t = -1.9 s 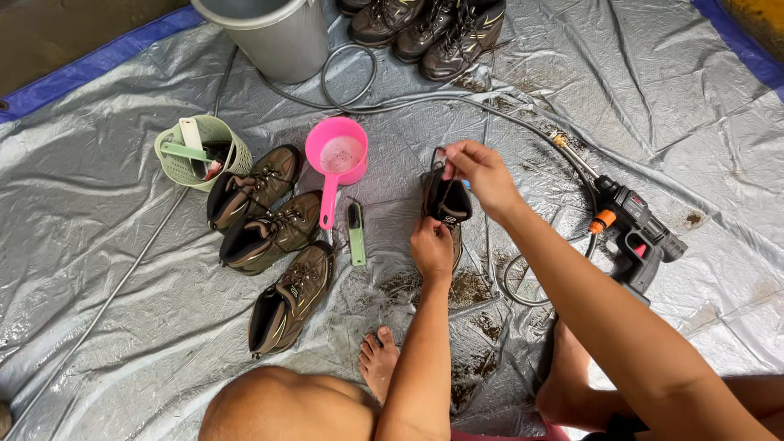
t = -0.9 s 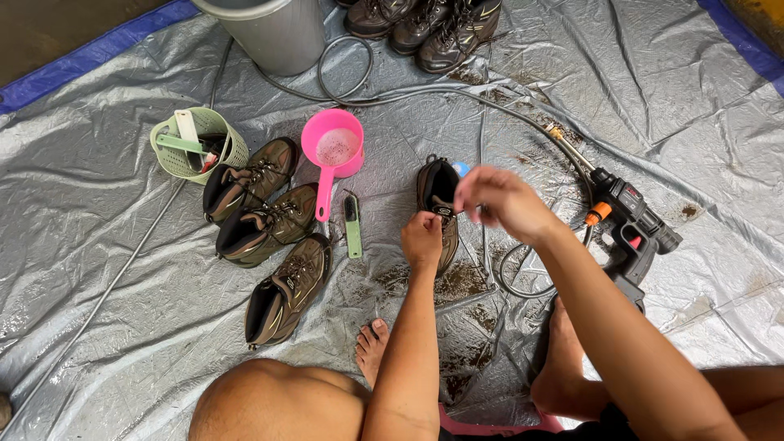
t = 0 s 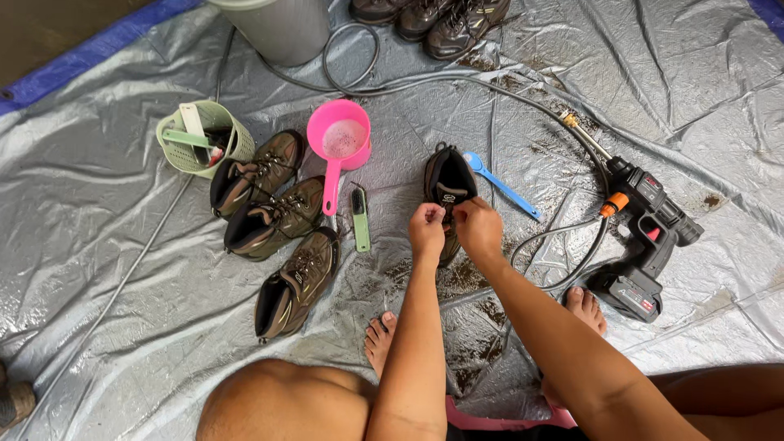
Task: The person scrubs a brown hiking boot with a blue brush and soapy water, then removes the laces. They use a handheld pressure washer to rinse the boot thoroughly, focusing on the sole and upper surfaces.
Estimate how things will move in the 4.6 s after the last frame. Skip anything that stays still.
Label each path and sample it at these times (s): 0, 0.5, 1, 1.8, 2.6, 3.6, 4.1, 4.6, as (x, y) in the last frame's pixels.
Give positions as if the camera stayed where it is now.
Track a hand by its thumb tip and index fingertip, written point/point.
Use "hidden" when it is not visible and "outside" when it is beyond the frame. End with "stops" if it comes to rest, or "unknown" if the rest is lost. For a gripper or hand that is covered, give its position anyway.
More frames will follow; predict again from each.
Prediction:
brown hiking boot: (448, 200) (453, 200) (455, 202) (446, 213) (444, 216) (441, 209) (440, 212) (445, 208)
left hand: (441, 209)/(442, 210) (449, 213)/(448, 209) (450, 212)/(450, 211) (361, 123)/(351, 110) (435, 197)/(431, 195) (401, 141)/(387, 112) (450, 200)/(423, 178) (434, 210)/(435, 205)
right hand: (458, 211)/(455, 212) (453, 217)/(449, 213) (459, 218)/(470, 213) (458, 206)/(463, 194) (454, 207)/(455, 194) (453, 199)/(457, 187) (450, 200)/(451, 187) (456, 202)/(455, 192)

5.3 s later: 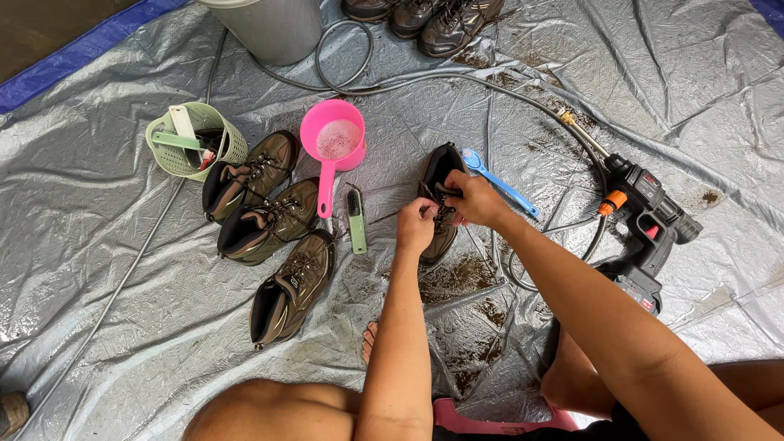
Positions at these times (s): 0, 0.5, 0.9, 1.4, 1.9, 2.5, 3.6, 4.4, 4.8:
left hand: (433, 208)/(437, 206) (436, 211)/(437, 206) (442, 207)/(435, 208) (443, 206)/(436, 207) (415, 208)/(417, 186) (426, 205)/(423, 201) (418, 196)/(417, 194) (424, 195)/(422, 188) (430, 201)/(429, 189)
right hand: (449, 202)/(446, 190) (448, 199)/(442, 187) (459, 192)/(462, 188) (445, 217)/(445, 215) (562, 169)/(564, 172) (467, 215)/(466, 214) (459, 201)/(461, 201) (459, 208)/(457, 204) (463, 206)/(461, 205)

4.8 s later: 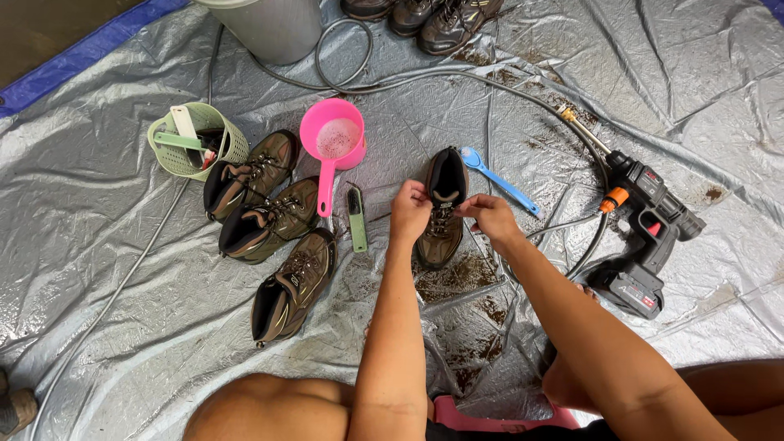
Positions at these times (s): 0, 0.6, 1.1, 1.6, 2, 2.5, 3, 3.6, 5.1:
left hand: (427, 203)/(426, 192) (453, 213)/(448, 199) (454, 214)/(446, 205) (452, 214)/(447, 206) (416, 200)/(421, 175) (422, 200)/(426, 201) (424, 200)/(424, 204) (421, 207)/(426, 208) (399, 142)/(397, 134)
right hand: (460, 209)/(458, 208) (466, 211)/(462, 209) (466, 211)/(462, 215) (461, 215)/(457, 214) (434, 213)/(442, 188) (434, 209)/(442, 199) (434, 210)/(442, 203) (430, 213)/(439, 205) (509, 153)/(500, 151)

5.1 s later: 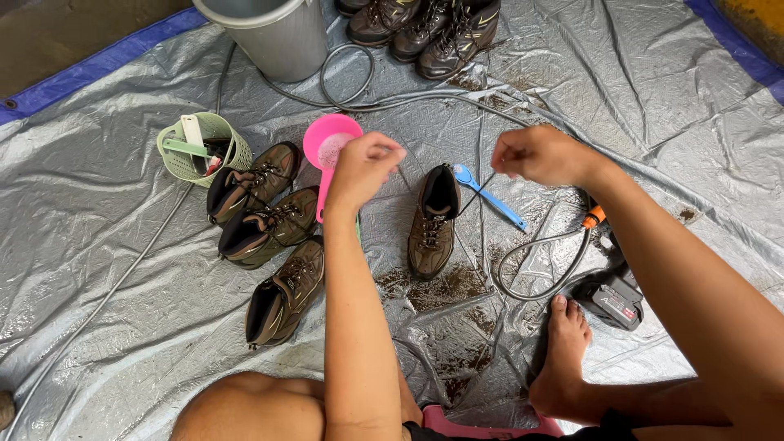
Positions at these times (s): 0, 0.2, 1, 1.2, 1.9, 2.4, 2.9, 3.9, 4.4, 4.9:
left hand: (404, 156)/(402, 149) (426, 151)/(431, 144) (437, 146)/(439, 156) (396, 148)/(410, 172) (408, 200)/(414, 191) (442, 207)/(439, 200) (443, 211)/(444, 205) (424, 180)/(421, 163) (412, 212)/(408, 196) (423, 214)/(421, 198)
right hand: (503, 170)/(495, 168) (470, 144)/(462, 145) (454, 168)/(443, 160) (474, 162)/(473, 156) (484, 206)/(488, 207) (466, 216)/(462, 208) (459, 214)/(459, 212) (447, 181)/(452, 179) (448, 170)/(471, 152) (438, 206)/(464, 180)

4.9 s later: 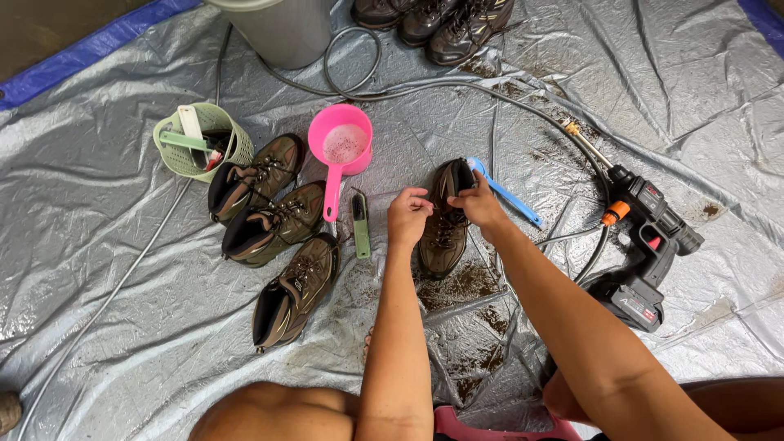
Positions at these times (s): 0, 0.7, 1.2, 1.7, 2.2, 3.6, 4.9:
brown hiking boot: (446, 220) (449, 220) (448, 220) (448, 216) (445, 215) (453, 201) (446, 210)
left hand: (428, 209)/(426, 192) (436, 208)/(438, 199) (435, 207)/(429, 201) (414, 189)/(411, 184) (449, 220)/(448, 196) (477, 205)/(476, 186) (471, 211)/(449, 197)
right hand: (444, 201)/(472, 173) (439, 197)/(466, 176) (446, 204)/(446, 202) (543, 88)/(534, 88) (462, 217)/(457, 203) (577, 233)/(597, 223) (631, 265)/(660, 252)

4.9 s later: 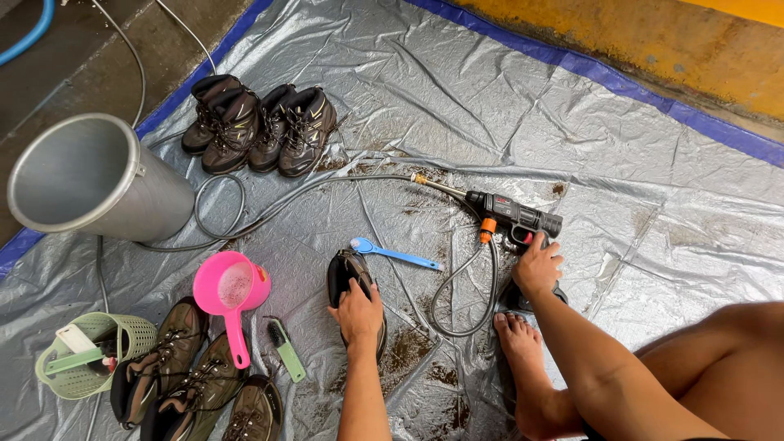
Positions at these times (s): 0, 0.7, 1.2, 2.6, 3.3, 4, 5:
brown hiking boot: (353, 294) (309, 274) (297, 294) (295, 228) (289, 257) (285, 257) (276, 256)
black cordless pressure washer gun: (512, 218) (423, 214) (345, 261) (380, 272) (377, 309) (393, 304) (403, 317)
left hand: (373, 286)/(351, 281) (321, 272)/(308, 262) (295, 281)/(285, 284) (282, 224)/(286, 214) (275, 235)/(272, 230) (263, 254)/(267, 235) (273, 253)/(267, 245)
right hand: (527, 260)/(542, 238) (444, 248)/(456, 232) (399, 271)/(403, 265) (433, 294)/(424, 273) (442, 325)/(451, 326) (456, 324)/(455, 317) (468, 333)/(463, 320)

